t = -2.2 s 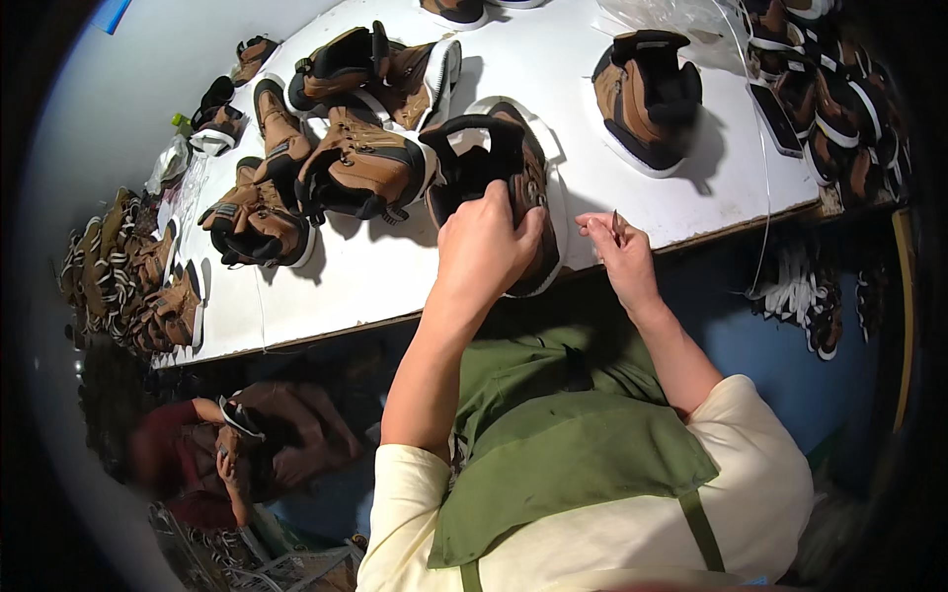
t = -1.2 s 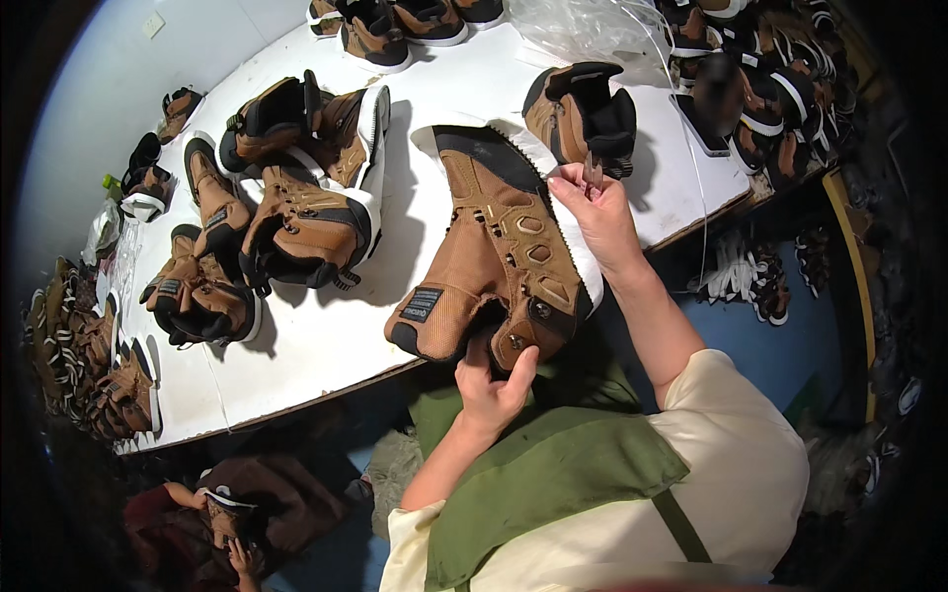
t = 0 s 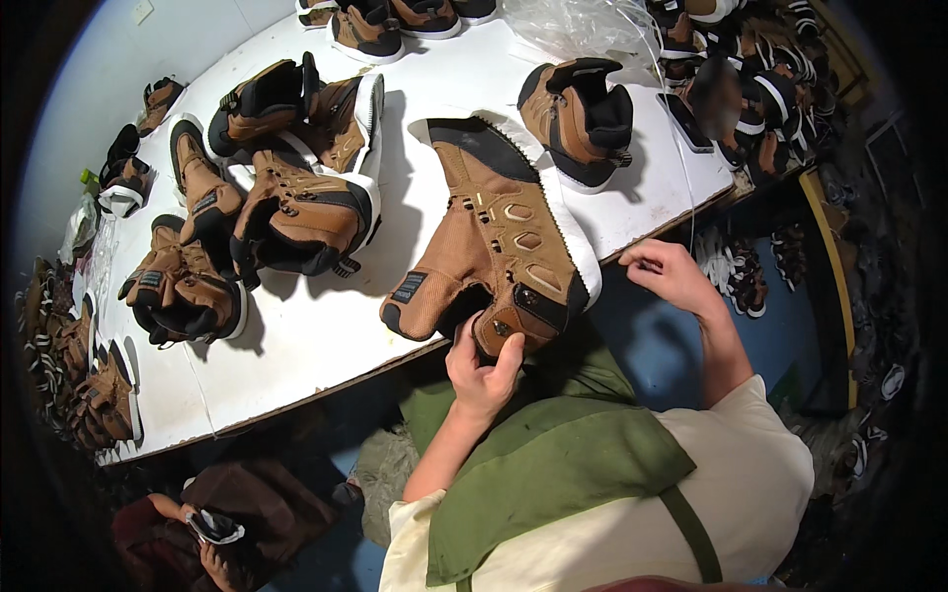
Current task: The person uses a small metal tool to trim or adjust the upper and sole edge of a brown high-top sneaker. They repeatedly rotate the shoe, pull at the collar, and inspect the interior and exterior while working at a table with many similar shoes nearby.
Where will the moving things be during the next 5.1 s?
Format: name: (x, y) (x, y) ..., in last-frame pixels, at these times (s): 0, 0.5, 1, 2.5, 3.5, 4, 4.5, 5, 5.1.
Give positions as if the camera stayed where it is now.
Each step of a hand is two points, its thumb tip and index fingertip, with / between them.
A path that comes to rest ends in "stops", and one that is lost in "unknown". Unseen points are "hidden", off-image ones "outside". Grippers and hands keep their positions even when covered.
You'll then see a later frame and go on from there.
brown high-top sneaker with white sole: (501, 240) (512, 236) (534, 226) (562, 270) (559, 271) (544, 275) (533, 283) stops
small metal thread snips: (646, 265) (635, 212) (665, 285) (590, 166) (575, 171) (570, 173) (577, 181) (483, 252) (475, 253)
left hand: (520, 335)/(488, 307) (538, 344)/(508, 315) (557, 348)/(532, 311) (479, 263)/(471, 254) (458, 270)/(452, 262) (462, 271)/(461, 272) stops
right hand: (629, 261)/(627, 260) (621, 209)/(607, 202) (661, 278)/(663, 283) (563, 167)/(541, 168) (555, 173)/(535, 169) (545, 174)/(527, 174) (554, 180)/(549, 179) (506, 256)/(487, 233) (501, 260)/(484, 237)

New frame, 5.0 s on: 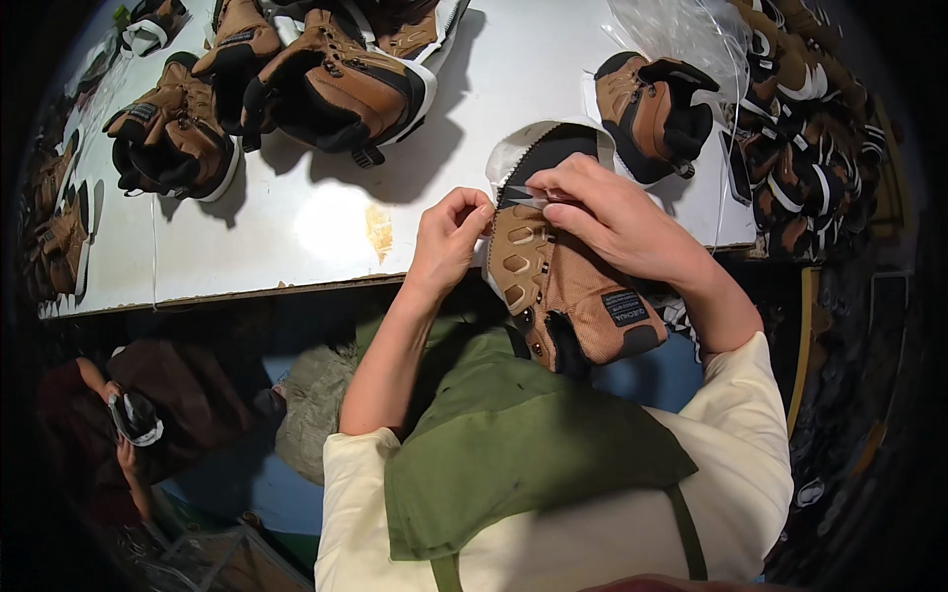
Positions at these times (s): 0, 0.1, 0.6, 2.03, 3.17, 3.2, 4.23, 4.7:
small metal thread snips: (530, 197) (519, 194) hidden (614, 140) hidden hidden (634, 156) (628, 155)
left hand: (491, 205)/(491, 214) (491, 205)/(491, 213) (492, 206)/(493, 212) (380, 379)/(371, 382) (508, 150)/(524, 157) (506, 150)/(523, 157) (479, 150)/(492, 161) (487, 157)/(491, 163)
right hand: (554, 210)/(541, 179) (543, 213)/(534, 182) (542, 219)/(541, 208) (634, 151)/(590, 121) (584, 126)/(575, 137) (583, 123)/(573, 135) (598, 162)/(579, 172) (599, 156)/(583, 161)

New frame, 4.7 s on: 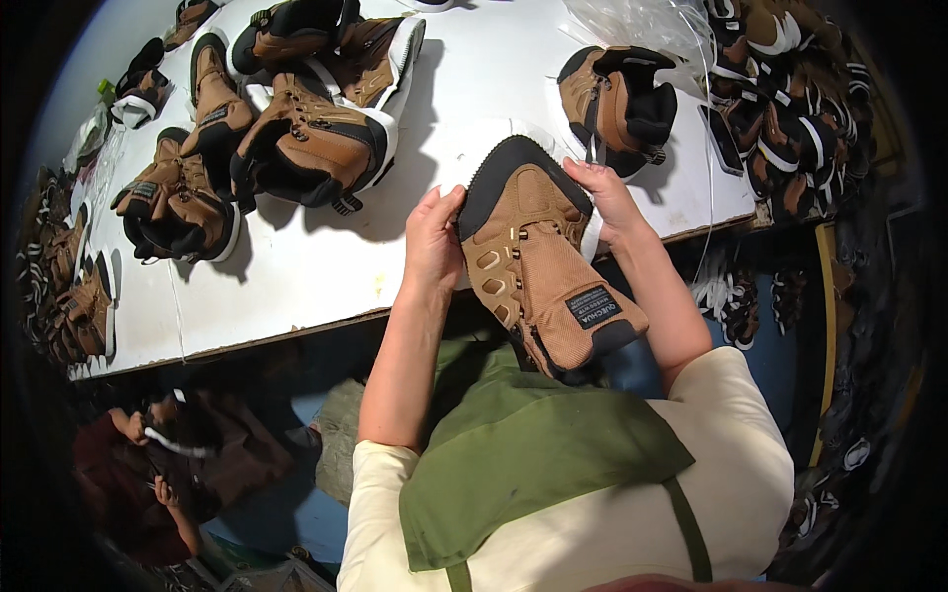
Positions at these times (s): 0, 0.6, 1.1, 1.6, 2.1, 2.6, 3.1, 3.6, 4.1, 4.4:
brown high-top sneaker with white sole: (536, 252) (539, 250) (519, 215) (543, 199) (529, 202) (526, 207) (544, 229) (538, 220) stops
small metal thread snips: (595, 152) (596, 152) (601, 139) (615, 161) (595, 141) (590, 131) (541, 148) (563, 157) (534, 154) (527, 147)
left hand: (456, 184)/(461, 188) (448, 202)/(457, 203) (434, 147)/(481, 146) (332, 201)/(395, 158) (441, 243)/(439, 205) (435, 197)/(438, 174) (476, 165)/(472, 151) (482, 137)/(479, 137) (499, 135)/(495, 138) (496, 135)/(493, 135)
right hand: (567, 159)/(553, 167) (568, 156)/(555, 164) (582, 141)/(560, 142) (569, 169)/(558, 171) (555, 152)/(542, 157) (566, 124)/(571, 110) (509, 178)/(502, 150) (530, 158)/(519, 135) (539, 169)/(533, 130) (538, 166)/(532, 132)

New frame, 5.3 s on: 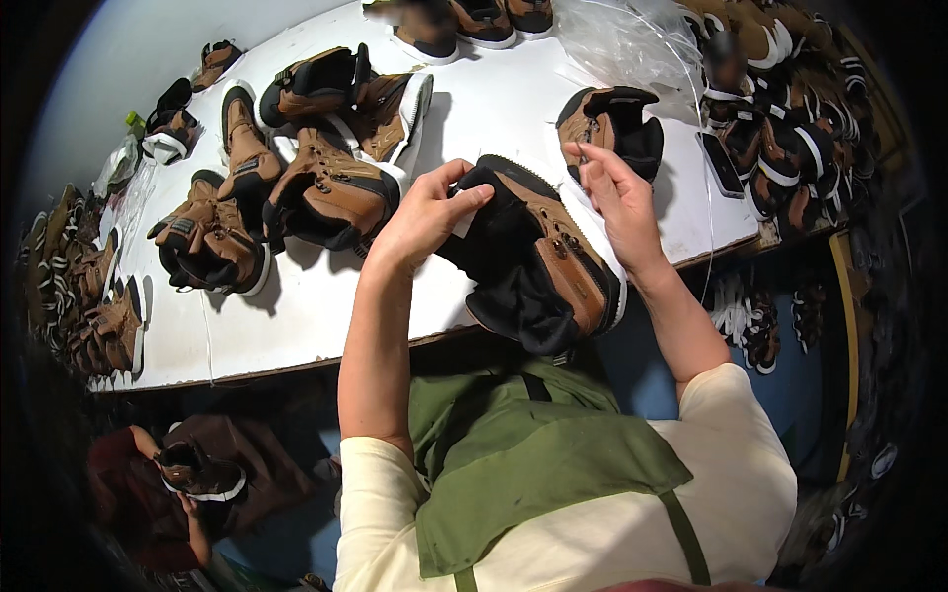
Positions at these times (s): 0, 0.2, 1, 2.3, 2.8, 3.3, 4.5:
brown high-top sneaker with white sole: (536, 252) (532, 250) (523, 265) (502, 261) stops
small metal thread snips: (587, 163) (608, 200) (594, 224) (571, 283) (579, 279) (595, 252) (504, 276)
left hand: (491, 189)/(488, 188) (453, 216)/(448, 203) (434, 301)/(418, 286) (483, 299)/(474, 295) (478, 290)/(470, 288) (477, 277)/(468, 277) (479, 273)/(471, 273)
right hand: (579, 168)/(566, 153) (578, 196)/(579, 185) (569, 235)/(568, 245) (536, 275)/(546, 274) (542, 274)/(549, 267) (567, 262)/(567, 221) (532, 282)/(529, 278)

